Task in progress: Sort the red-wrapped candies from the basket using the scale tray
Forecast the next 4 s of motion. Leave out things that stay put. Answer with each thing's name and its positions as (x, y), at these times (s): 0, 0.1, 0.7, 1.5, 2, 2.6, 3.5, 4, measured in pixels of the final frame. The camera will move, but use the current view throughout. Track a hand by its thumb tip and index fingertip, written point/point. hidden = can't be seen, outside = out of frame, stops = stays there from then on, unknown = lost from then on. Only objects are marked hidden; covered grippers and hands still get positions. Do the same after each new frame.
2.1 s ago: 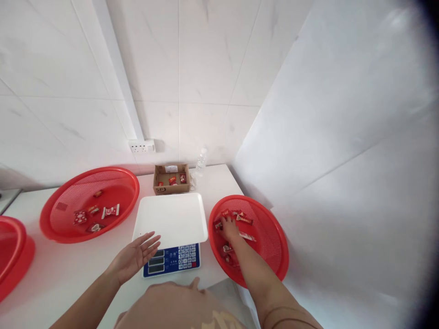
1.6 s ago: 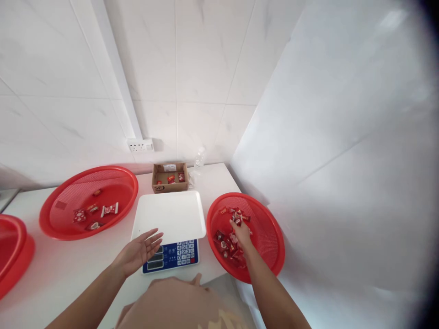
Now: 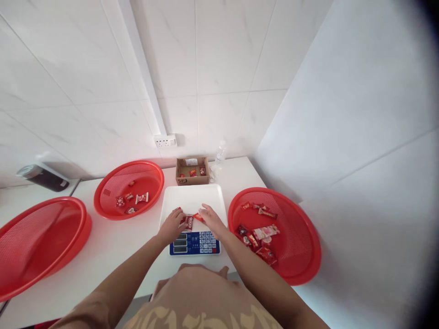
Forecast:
handful of red-wrapped candies: (264, 210) (264, 210) (263, 210) (255, 209) (250, 208) (199, 208) (196, 213) (199, 214)
left hand: (188, 224)/(189, 220) (188, 223)/(190, 219) (186, 226)/(186, 215) (177, 229)/(177, 220) (185, 234)/(186, 220) (186, 237)/(188, 222) (184, 232)/(187, 218) (173, 223)/(172, 209)
right hand: (200, 210)/(201, 205) (199, 210)/(201, 203) (267, 222)/(268, 211) (251, 210)/(251, 207) (245, 204)/(245, 203) (199, 210)/(193, 201) (194, 227)/(190, 215) (218, 217)/(218, 207)

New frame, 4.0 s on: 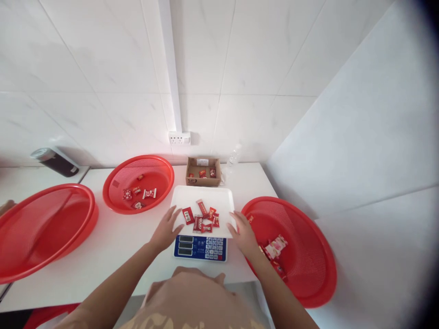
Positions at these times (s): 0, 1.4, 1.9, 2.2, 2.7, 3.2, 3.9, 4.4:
small red plastic basket: (139, 184) (103, 191) (138, 185) (138, 180) stops
left hand: (181, 223)/(180, 209) (91, 226)/(103, 215) (124, 215)/(121, 203) (125, 223)/(131, 218) (156, 207)/(153, 195) (190, 221)/(192, 208) (196, 228)/(200, 215) (197, 226)/(197, 211)
right hand: (228, 223)/(228, 213) (249, 232)/(247, 225) (247, 230)/(245, 223) (247, 231)/(244, 223) (243, 229)/(246, 216) (214, 232)/(211, 221) (206, 223)/(203, 212) (212, 225)/(207, 214)

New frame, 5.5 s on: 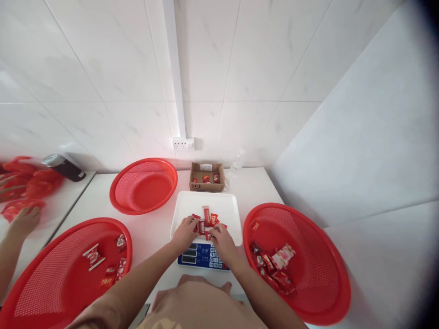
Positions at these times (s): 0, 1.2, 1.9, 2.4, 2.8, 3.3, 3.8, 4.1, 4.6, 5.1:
red candy with white label: (195, 218) (198, 212) (198, 213) (197, 212) (198, 212) (199, 213) (196, 225) (198, 225) (182, 220) (144, 196)
dark red candy with white lettering: (201, 228) hidden hidden hidden hidden (198, 231) (199, 228) (199, 226) (183, 223) (140, 184)
left hand: (195, 233)/(200, 221) (205, 239)/(211, 221) (206, 237)/(207, 219) (205, 239)/(208, 224) (203, 231)/(203, 217) (198, 216)/(195, 213) (197, 230)/(196, 224) (197, 233)/(196, 220) (188, 218)/(185, 214) (182, 199)/(181, 197)
right hand: (215, 236)/(206, 234) (219, 230)/(213, 220) (215, 233)/(212, 222) (213, 229)/(208, 219) (214, 230)/(209, 220) (232, 232)/(229, 225) (246, 241)/(241, 235) stops

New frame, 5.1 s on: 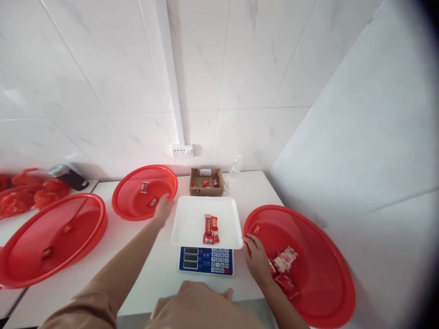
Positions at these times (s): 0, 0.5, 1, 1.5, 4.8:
handful of red-wrapped candies: (211, 229) (212, 227) (213, 224) (206, 228) (148, 198)
long pink candy packet: (285, 260) (285, 260) (285, 260) (285, 260) (287, 246)
left hand: (182, 204)/(182, 202) (209, 239)/(212, 233) (203, 228)/(204, 220) (209, 217)/(211, 221) (184, 229)/(186, 223)
right hand: (246, 245)/(242, 238) (216, 242)/(210, 230) (220, 232)/(217, 219) (212, 231)/(204, 220) (294, 251)/(288, 247)

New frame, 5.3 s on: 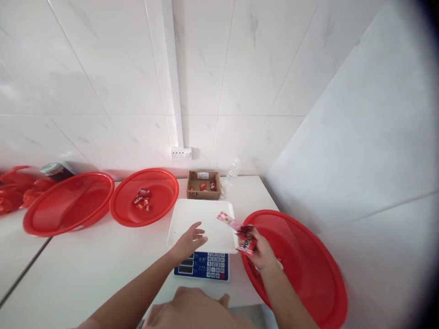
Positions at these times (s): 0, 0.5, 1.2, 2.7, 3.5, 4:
long pink candy packet: (229, 220) (192, 222) (189, 223) (189, 228) stops
red candy with gold label: (245, 232) (207, 222) (202, 231) (198, 228) stops
dark brown and red candy: (245, 244) (216, 242) hidden (200, 242) stops
wide red candy packet: (247, 239) (218, 240) (221, 243) (218, 228) stops
red and pink candy packet: hidden (275, 263) (275, 263) (279, 258) (211, 235) (212, 237)
left hand: (205, 235)/(203, 224) (199, 219)/(199, 223) (198, 243)/(201, 227) (197, 262)/(199, 247) (189, 260)/(190, 241) (196, 253)/(199, 236)
right hand: (245, 228)/(245, 229) (213, 225)/(212, 220) (220, 225)/(221, 220) (277, 254)/(278, 247) (231, 239)/(229, 227) (218, 244)/(214, 234)

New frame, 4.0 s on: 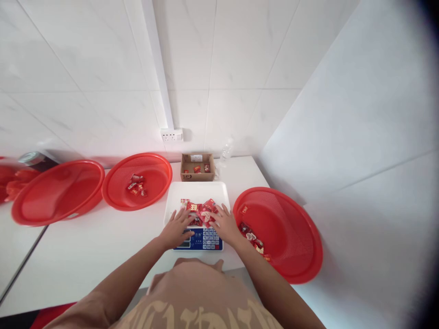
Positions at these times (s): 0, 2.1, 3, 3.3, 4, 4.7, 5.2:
small red plastic basket: (137, 181) (110, 179) (141, 180) stops
long pink candy packet: (185, 206) (185, 206) (185, 206) (185, 206) (171, 194) (132, 195) (132, 195)
dark brown and red candy: (196, 220) (196, 220) (196, 220) (196, 220) (178, 201) (146, 185) (146, 185)
red and pink candy packet: (206, 216) (204, 213) (204, 213) (204, 213) (204, 213) (205, 215) (162, 183)
left hand: (192, 231)/(195, 215) (109, 204)/(105, 208) (149, 205)/(147, 197) (181, 215)/(180, 203) (172, 203)/(174, 194) (198, 219)/(211, 213) (176, 187)/(172, 178)
right hand: (212, 221)/(208, 213) (232, 219)/(235, 210) stops

